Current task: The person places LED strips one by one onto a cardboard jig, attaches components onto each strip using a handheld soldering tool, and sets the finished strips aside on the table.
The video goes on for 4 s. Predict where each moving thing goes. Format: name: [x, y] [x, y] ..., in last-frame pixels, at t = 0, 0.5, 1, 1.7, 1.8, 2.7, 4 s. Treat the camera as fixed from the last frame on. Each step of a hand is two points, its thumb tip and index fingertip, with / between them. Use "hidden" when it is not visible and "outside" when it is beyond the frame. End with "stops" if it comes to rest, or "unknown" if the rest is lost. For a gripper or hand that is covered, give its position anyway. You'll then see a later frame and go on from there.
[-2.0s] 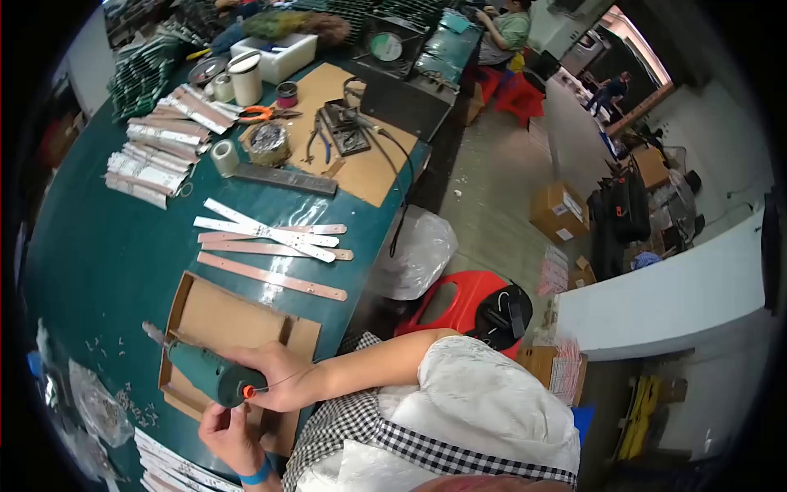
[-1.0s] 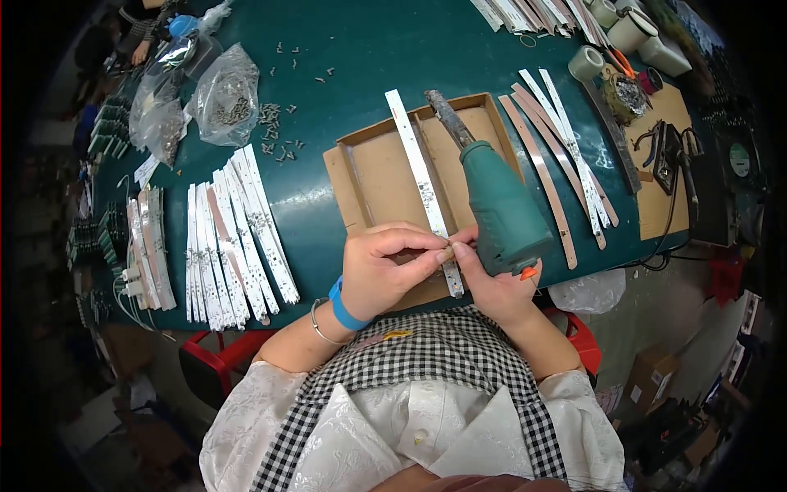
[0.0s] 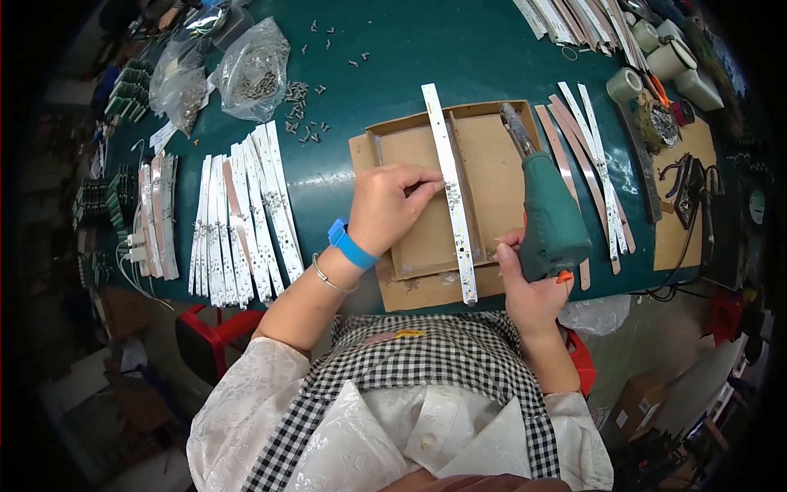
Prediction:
green soldering gun: [550, 214] [554, 219] [548, 231] [493, 190] [485, 186] [555, 247] [555, 251]
left hand: [437, 185]/[438, 176] [434, 187]/[441, 178] [431, 189]/[439, 184] [399, 168]/[406, 158] [402, 166]/[406, 151] [436, 186]/[440, 181] [438, 185]/[441, 179]
right hand: [502, 248]/[511, 234] [503, 254]/[517, 238] [499, 267]/[514, 245] [475, 247]/[510, 204] [467, 243]/[503, 199] [522, 303]/[535, 254] [522, 301]/[534, 260]

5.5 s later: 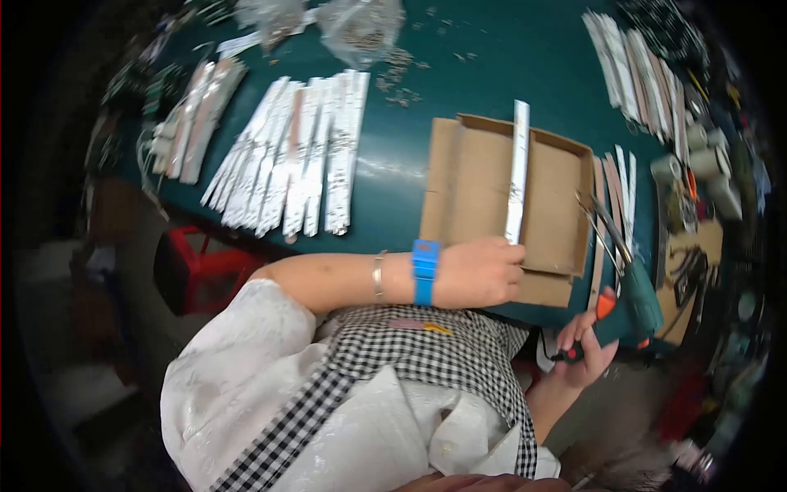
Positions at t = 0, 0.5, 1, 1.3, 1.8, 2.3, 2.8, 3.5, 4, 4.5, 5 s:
green soldering gun: [637, 295] [624, 303] [615, 296] [620, 298] [638, 324] [651, 332] [644, 348] [647, 257] [633, 248] [682, 303] [577, 222]
white LED strip: [516, 194] [329, 150] [293, 163] hidden hidden hidden hidden hidden hidden hidden hidden
white LED strip: [631, 215] [631, 215] [631, 215] [631, 215] [631, 215] [631, 215] [631, 215] [631, 215] [631, 215] [634, 240] [496, 191]
left hand: [495, 292]/[503, 285] [358, 231]/[371, 224] [299, 225]/[314, 220] [367, 193]/[383, 180] [326, 181]/[336, 160] [319, 481]/outside outside [437, 212]/[451, 199] [415, 72]/[419, 63] [429, 79]/[428, 73] [431, 89]/[427, 85]
right hand: [592, 328]/[608, 287] [576, 334]/[599, 293] [562, 328]/[589, 285] [564, 331]/[592, 287] [588, 346]/[615, 310] [602, 350]/[629, 316] [597, 361]/[624, 331] [630, 278]/[662, 264] [618, 270]/[647, 249] [624, 305]/[662, 290] [523, 252]/[539, 250]

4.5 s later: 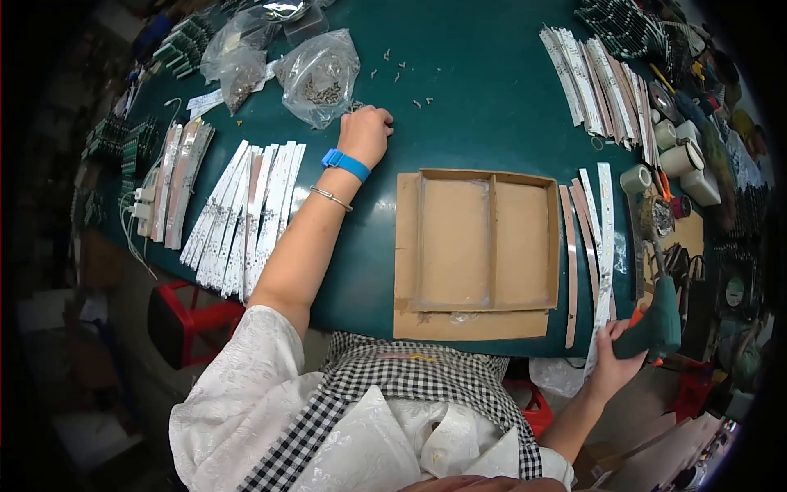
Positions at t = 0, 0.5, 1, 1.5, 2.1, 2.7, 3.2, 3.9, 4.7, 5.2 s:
green soldering gun: [662, 314] [545, 257] [576, 269] [556, 236] [587, 258] [584, 263] [591, 264] [586, 251] [554, 238] [555, 251]
white LED strip: [605, 264] [461, 239] [461, 239] [461, 239] [457, 240] [452, 235] [447, 234] [463, 243] stops
small electronic component: hidden hidden hidden hidden hidden hidden hidden [495, 251] [489, 271] [445, 232]
left hand: [389, 127]/[388, 121] [392, 139]/[388, 134] [385, 140]/[382, 136] [428, 202]/[431, 195] [469, 223]/[465, 227] [454, 214]/[461, 209] [466, 228]/[461, 231] [484, 250]/[486, 248] [481, 279]/[479, 269] [435, 236]/[439, 233]
right hand: [602, 326]/[640, 304] [494, 292]/[510, 290] [517, 303]/[546, 280] [503, 268]/[518, 250] [528, 285]/[563, 252] [526, 287]/[563, 255] [531, 288]/[566, 255] [521, 282]/[559, 246] [496, 266]/[514, 248] [495, 278]/[515, 255]

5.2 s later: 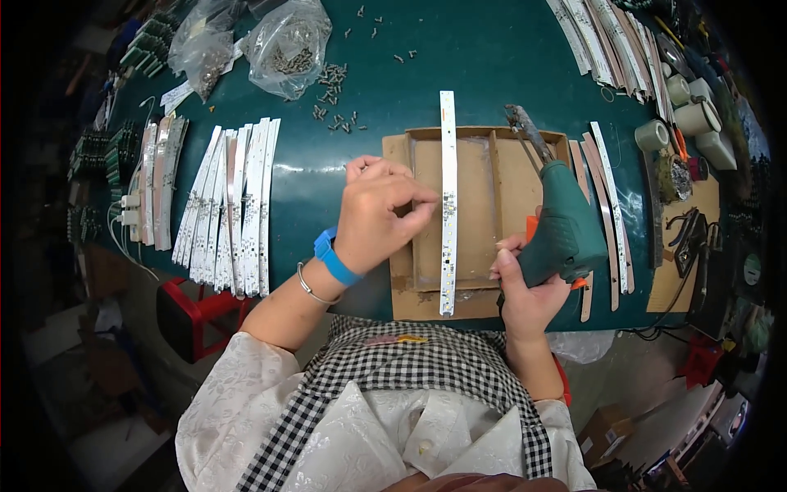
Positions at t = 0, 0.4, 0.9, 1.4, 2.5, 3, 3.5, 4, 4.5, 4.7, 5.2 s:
green soldering gun: [569, 219] [581, 235] [582, 273] [581, 280] [573, 283] [566, 290] [602, 284] [667, 297] [608, 294] [571, 288] [569, 283]
small electronic component: [441, 200] [452, 211] [455, 202] stops
left hand: [430, 206]/[433, 202] [441, 216]/[444, 213] [444, 206]/[448, 202] [442, 206]/[450, 205] [445, 208]/[453, 205] [448, 208]/[454, 205] [446, 208]/[452, 204] [445, 278]/[468, 264] [445, 210]/[450, 206] stops
right hand: [502, 251]/[524, 224] [516, 272]/[549, 228] [525, 320]/[556, 268] [529, 322]/[562, 275] [529, 334]/[549, 287] [524, 331]/[540, 291] [552, 331]/[574, 278] [597, 323]/[640, 278] [562, 341]/[580, 280] [536, 345]/[548, 285] [532, 336]/[542, 288]

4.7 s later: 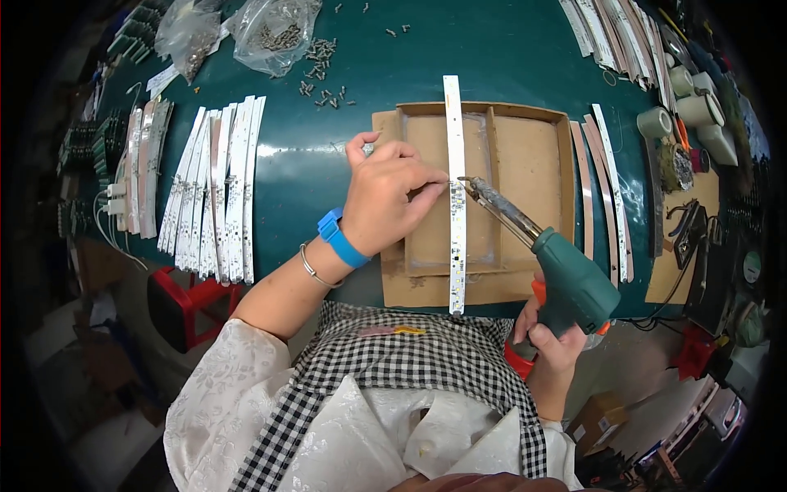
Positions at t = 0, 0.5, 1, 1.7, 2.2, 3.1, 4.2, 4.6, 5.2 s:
green soldering gun: [572, 276] [570, 270] [622, 271] [615, 240] [640, 237] [552, 208] [595, 214] [559, 215] [555, 201]
white LED strip: [457, 194] [457, 194] [457, 194] [456, 191] [284, 176] [286, 169] stops
white LED strip with copper-colored back: [587, 205] [587, 205] [587, 205] [585, 203] [562, 219] [474, 182] stops
left hand: [437, 187]/[444, 182] [438, 187]/[444, 185] [439, 189]/[444, 185] [449, 304]/[452, 296] [314, 266]/[323, 253] [343, 106]/[353, 97] [387, 126]/[390, 119] [465, 248]/[466, 234] [471, 246]/[472, 236]
right hand: [534, 335]/[547, 271] [530, 325]/[541, 274] [574, 325]/[589, 258] [589, 259]/[627, 243] [568, 273]/[614, 235] [507, 241]/[525, 231] [524, 255]/[562, 222] [483, 256]/[505, 220] [490, 238]/[507, 223]

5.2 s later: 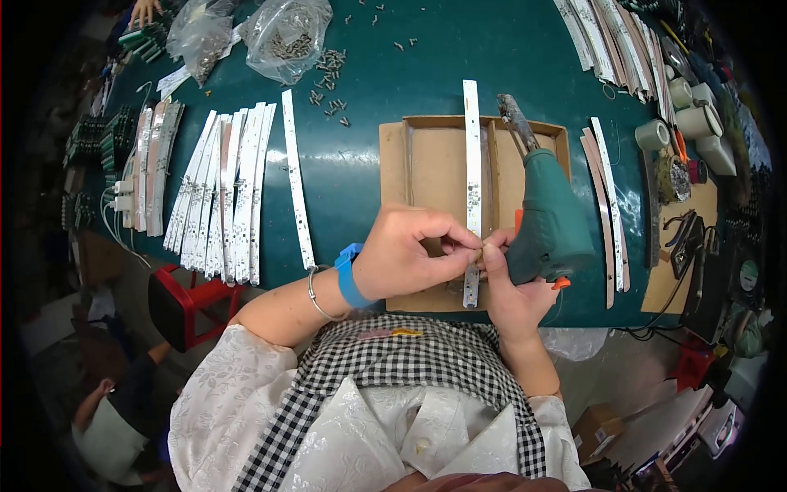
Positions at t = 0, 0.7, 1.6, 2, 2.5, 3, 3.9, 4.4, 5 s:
green soldering gun: [551, 212] [569, 209] [588, 213] [589, 215] [566, 193] [567, 193] [588, 222] [595, 239] [594, 245]
small electronic component: [481, 248] [467, 199] hidden hidden [481, 207] [494, 228] [469, 175] stops
left hand: [471, 254]/[472, 244] [459, 205]/[463, 195] [427, 140]/[432, 141] [428, 143]/[423, 146] [466, 209]/[477, 203] [482, 234]/[489, 225] [459, 179]/[463, 170] [458, 178]/[466, 171] [460, 182]/[469, 174]
right hand: [489, 247]/[505, 232] [510, 238]/[522, 225] [524, 243]/[554, 213] [524, 247]/[548, 223] [506, 234]/[531, 201] [501, 232]/[509, 222] [522, 247]/[537, 232] [529, 268]/[548, 249] [531, 275]/[565, 236]

